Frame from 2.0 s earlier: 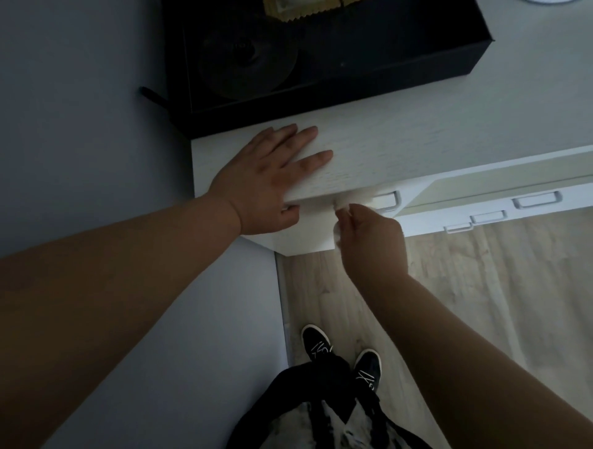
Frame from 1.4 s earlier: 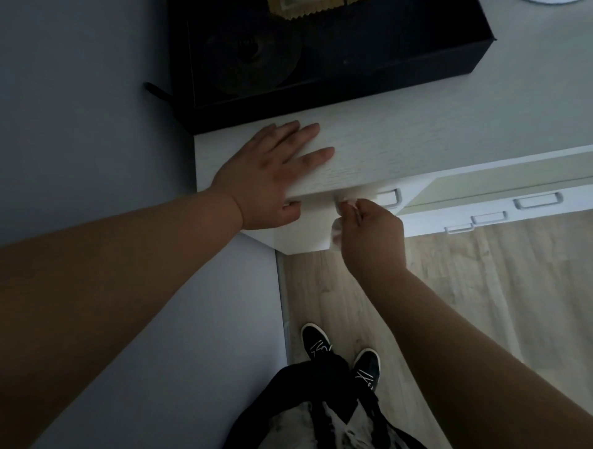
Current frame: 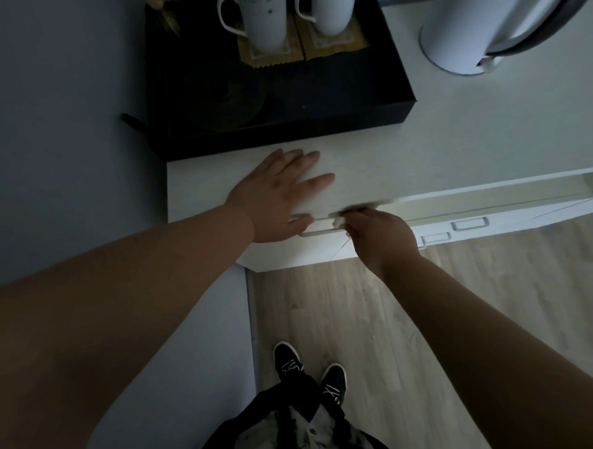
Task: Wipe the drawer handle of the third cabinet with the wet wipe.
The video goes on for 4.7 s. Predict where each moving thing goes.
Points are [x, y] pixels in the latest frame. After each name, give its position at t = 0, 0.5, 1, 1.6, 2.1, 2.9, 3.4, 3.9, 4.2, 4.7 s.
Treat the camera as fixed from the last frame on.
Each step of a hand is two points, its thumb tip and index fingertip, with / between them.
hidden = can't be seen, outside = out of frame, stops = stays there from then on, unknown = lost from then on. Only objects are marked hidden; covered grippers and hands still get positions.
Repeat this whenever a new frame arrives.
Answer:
right hand: [348, 227]/[339, 223] [348, 235]/[344, 228] [344, 228]/[342, 228] [346, 224]/[342, 220] [339, 224]/[336, 229] [344, 228]/[342, 223] [345, 223]/[342, 220] [338, 218]/[335, 221] [340, 223]/[337, 226] [340, 232]/[334, 227]

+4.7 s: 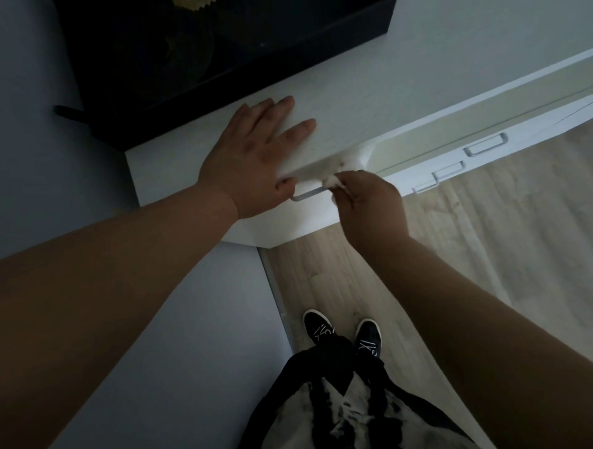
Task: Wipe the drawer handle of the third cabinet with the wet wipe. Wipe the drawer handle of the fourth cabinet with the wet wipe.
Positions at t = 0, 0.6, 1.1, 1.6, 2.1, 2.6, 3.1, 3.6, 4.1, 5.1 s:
white wet wipe: [331, 182] [323, 175] [329, 172] [311, 189] [345, 197] [387, 179] [512, 127] outside outside outside
left hand: [289, 175]/[305, 117] [291, 175]/[304, 118] [290, 177]/[305, 117] [295, 178]/[305, 118] [292, 179]/[306, 117] [292, 178]/[303, 120] [437, 147]/[431, 116] outside outside outside
right hand: [336, 185]/[329, 181] [325, 175]/[326, 184] [331, 175]/[326, 177] [319, 191]/[308, 197] [350, 189]/[338, 204] [384, 171]/[392, 177] [513, 126]/[520, 135] outside outside outside

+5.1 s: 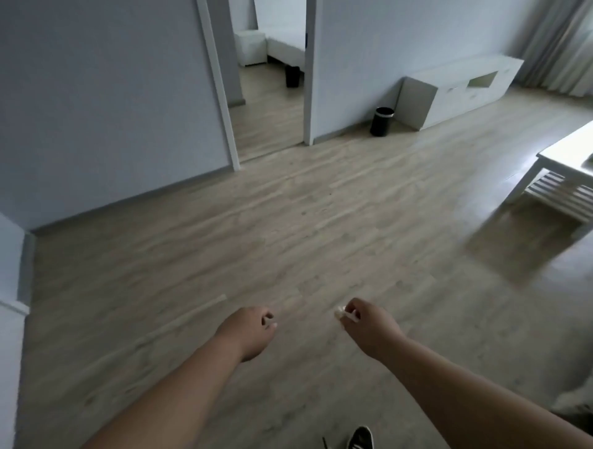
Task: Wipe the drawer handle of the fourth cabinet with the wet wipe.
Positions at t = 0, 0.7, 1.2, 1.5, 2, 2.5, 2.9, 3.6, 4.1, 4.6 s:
white wet wipe: [342, 314] [398, 223] [402, 178] [399, 150] [421, 129] [445, 109] [451, 95] [475, 83] [495, 75] [498, 64]
left hand: [274, 323]/[272, 317] [350, 228]/[344, 229] [362, 181]/[357, 183] [361, 150]/[357, 152] [390, 129]/[387, 133] [423, 112]/[420, 117] [425, 101]/[421, 105] [448, 84]/[445, 89] [468, 76]/[464, 81] [474, 66]/[470, 71]
right hand: [338, 312]/[350, 320] [395, 220]/[401, 227] [400, 178]/[405, 183] [397, 147]/[402, 153] [419, 128]/[422, 132] [444, 109]/[447, 112] [450, 95]/[452, 98] [475, 82]/[476, 86] [494, 73]/[496, 78] [498, 65]/[499, 65]

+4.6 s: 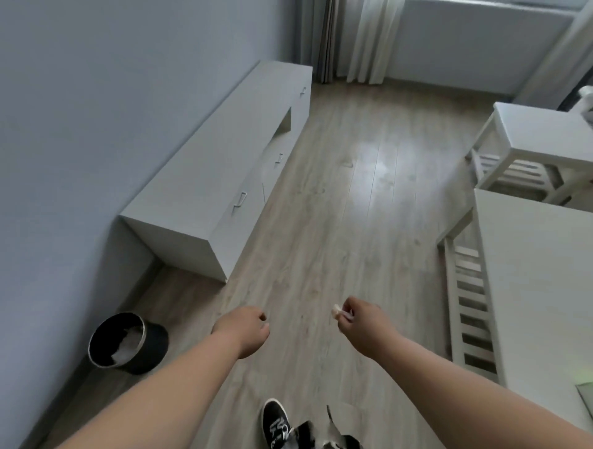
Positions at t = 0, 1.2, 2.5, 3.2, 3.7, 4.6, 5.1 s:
white wet wipe: [339, 312] [285, 165] [254, 196] [246, 188] [247, 191] [246, 191] [244, 198]
left hand: [265, 321]/[263, 318] [249, 182]/[247, 186] [236, 196]/[230, 184] stops
right hand: [340, 316]/[346, 320] [282, 162]/[291, 169] [254, 193]/[254, 196] [244, 190]/[244, 191] [246, 194]/[246, 194] [245, 193]/[243, 193] [242, 199]/[241, 199]

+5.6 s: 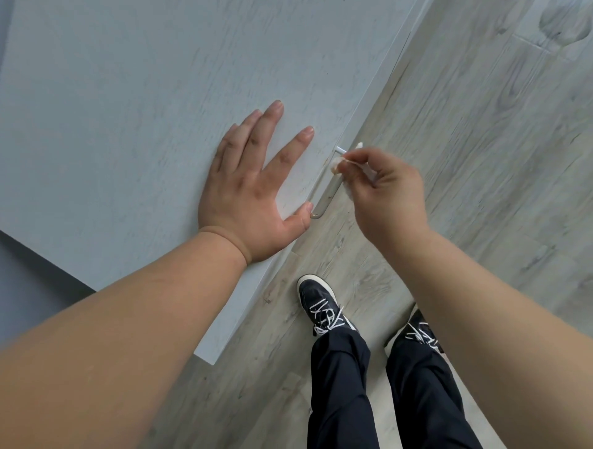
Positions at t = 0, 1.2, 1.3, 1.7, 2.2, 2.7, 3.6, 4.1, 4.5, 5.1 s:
white wet wipe: [346, 165] [346, 181] [347, 181] [341, 179] [340, 166] [336, 176] [345, 149] [347, 142] [340, 157] [345, 148]
right hand: [346, 162]/[341, 165] [346, 183]/[345, 172] [349, 178]/[347, 173] [350, 165]/[350, 169] [343, 165]/[345, 161] [343, 168]/[335, 189] [347, 154]/[331, 157] [347, 158]/[344, 169] [350, 137]/[343, 172] [349, 151]/[354, 182]

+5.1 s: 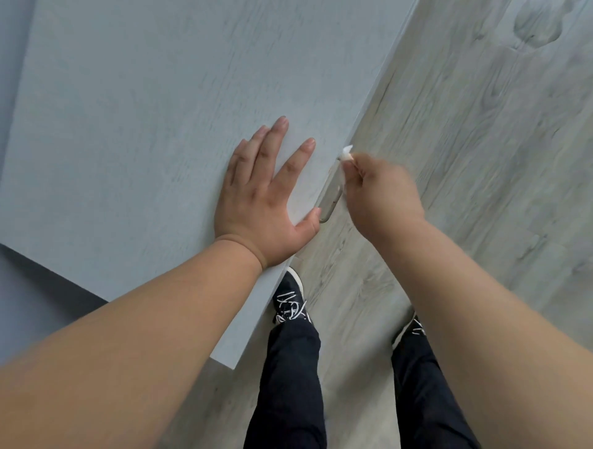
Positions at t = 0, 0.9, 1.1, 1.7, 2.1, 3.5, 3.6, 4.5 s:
white wet wipe: [346, 155] [334, 193] [339, 198] [346, 191] [355, 174] [337, 203] [329, 211] [337, 216]
left hand: [310, 205]/[302, 139] [312, 207]/[305, 139] [312, 206]/[304, 140] [311, 209]/[305, 140] [311, 209]/[305, 140] [313, 207]/[304, 141] [312, 209]/[305, 141] [295, 242]/[297, 177]
right hand: [349, 157]/[356, 186] [344, 188]/[333, 216] [348, 175]/[331, 189] [346, 196]/[335, 200] [344, 185]/[332, 180] [328, 208]/[325, 224] [323, 216]/[315, 233] [323, 215]/[325, 215]

